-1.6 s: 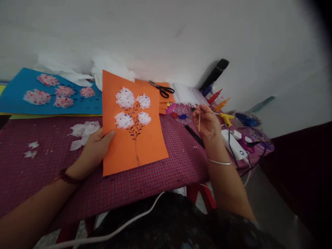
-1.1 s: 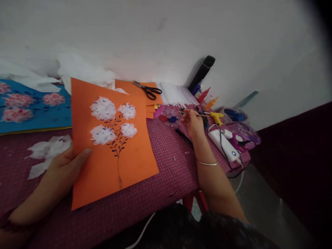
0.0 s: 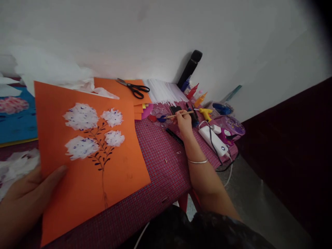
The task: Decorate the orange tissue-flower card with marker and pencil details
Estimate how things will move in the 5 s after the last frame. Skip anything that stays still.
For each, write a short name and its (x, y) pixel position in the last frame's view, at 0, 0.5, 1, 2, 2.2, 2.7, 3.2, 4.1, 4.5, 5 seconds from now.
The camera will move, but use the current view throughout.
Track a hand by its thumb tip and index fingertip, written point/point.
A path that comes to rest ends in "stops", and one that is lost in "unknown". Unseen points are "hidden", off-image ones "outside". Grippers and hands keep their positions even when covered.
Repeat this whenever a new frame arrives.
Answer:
orange card with white tissue flowers: hidden hidden (97, 147) (99, 155) (102, 154) (101, 154) (102, 154) (103, 155) stops
wooden paintbrush: (179, 115) (178, 115) (179, 114) (123, 141) (123, 142) (115, 149) (116, 151) (120, 151) (125, 145) (123, 145)
right hand: (176, 111)/(177, 114) (175, 112)/(175, 114) (179, 108)/(178, 113) (122, 139)/(117, 138) (120, 141)/(116, 140) (117, 148)/(109, 146) (113, 152)/(107, 149) (117, 149)/(113, 148) (120, 144)/(117, 143) (120, 145)/(116, 143)

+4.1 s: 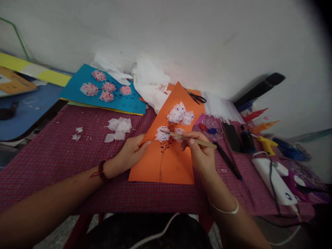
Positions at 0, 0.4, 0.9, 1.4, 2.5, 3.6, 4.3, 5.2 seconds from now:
wooden paintbrush: (191, 140) (194, 137) (196, 137) (197, 138) (238, 132) (197, 143) (207, 140) (206, 140)
right hand: (190, 138)/(185, 135) (191, 135)/(188, 133) (193, 136)/(189, 133) (193, 135)/(189, 134) (233, 128)/(233, 130) (191, 143)/(189, 141) (200, 137)/(197, 137) (201, 136)/(199, 138)

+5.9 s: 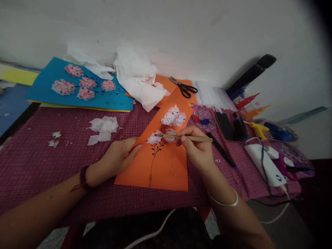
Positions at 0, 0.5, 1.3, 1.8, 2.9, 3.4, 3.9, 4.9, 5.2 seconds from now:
orange card with white tissue flowers: (161, 140) (159, 141) (159, 141) (158, 141) (157, 143) (157, 142) (156, 142) (154, 140) (153, 141)
wooden paintbrush: (185, 137) (187, 137) (182, 138) (181, 134) (177, 143) (176, 141) (177, 139) (175, 137) (178, 136)
left hand: (140, 145)/(138, 152) (140, 145)/(137, 152) (141, 145)/(136, 153) (141, 144)/(141, 148) (141, 143)/(142, 145) (140, 143)/(141, 146) (140, 143)/(140, 146) (141, 141)/(142, 139) (140, 139)/(142, 137)
right hand: (179, 136)/(177, 137) (181, 135)/(179, 136) (176, 137)/(173, 137) (176, 133)/(174, 133) (170, 141)/(166, 141) (170, 139)/(167, 140) (171, 137)/(168, 137) (170, 136)/(168, 136) (172, 135)/(171, 135)

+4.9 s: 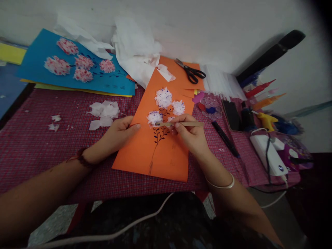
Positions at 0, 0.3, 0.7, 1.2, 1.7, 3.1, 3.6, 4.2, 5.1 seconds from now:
wooden paintbrush: (180, 124) (183, 123) (195, 116) (185, 121) (184, 122) (183, 123) (184, 123) (184, 120) (180, 121)
right hand: (174, 122)/(172, 123) (178, 121)/(176, 122) (190, 112)/(188, 115) (178, 120)/(177, 123) (178, 120)/(177, 123) (176, 122)/(173, 123) (178, 122)/(173, 122) (179, 120)/(179, 118) (177, 117)/(174, 119)

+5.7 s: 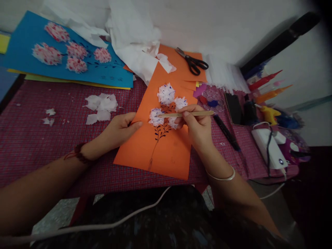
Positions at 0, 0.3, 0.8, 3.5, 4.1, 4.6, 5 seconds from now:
orange card with white tissue flowers: (160, 122) (159, 122) (162, 116) hidden (46, 34) (40, 31) (40, 31)
wooden paintbrush: (185, 114) (190, 113) (245, 95) (238, 105) (241, 104) (216, 109) (184, 112)
left hand: (145, 124)/(146, 126) (144, 124)/(146, 125) (139, 116)/(140, 113) unknown
right hand: (182, 110)/(178, 113) (187, 108)/(184, 111) (260, 89)/(245, 89) (245, 98)/(226, 99) (245, 99)/(228, 99) (207, 106)/(200, 105) (176, 120)/(174, 111)

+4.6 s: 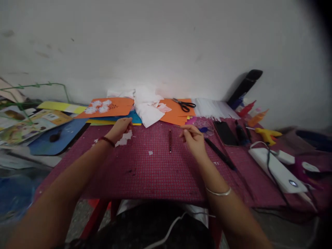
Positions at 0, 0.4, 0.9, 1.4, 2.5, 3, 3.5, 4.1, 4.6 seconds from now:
wooden paintbrush: (190, 131) (174, 135) (179, 133) (184, 130) (181, 133) stops
bunch of white tissue sheets: (147, 104) (147, 104) (147, 104) (147, 104) (149, 102) (133, 54) (138, 68) (144, 86) (144, 86)
paint-stained tissue piece: (163, 108) (163, 108) (166, 106) hidden (130, 154) stops
single white tissue sheet: hidden hidden hidden hidden hidden hidden hidden (133, 86) (145, 133)
left hand: (131, 116)/(131, 119) (144, 118)/(143, 121) (168, 108)/(166, 104) unknown
right hand: (183, 129)/(180, 129) (169, 142)/(167, 135) (176, 136)/(173, 132) (182, 132)/(177, 130) (180, 135)/(175, 132) stops

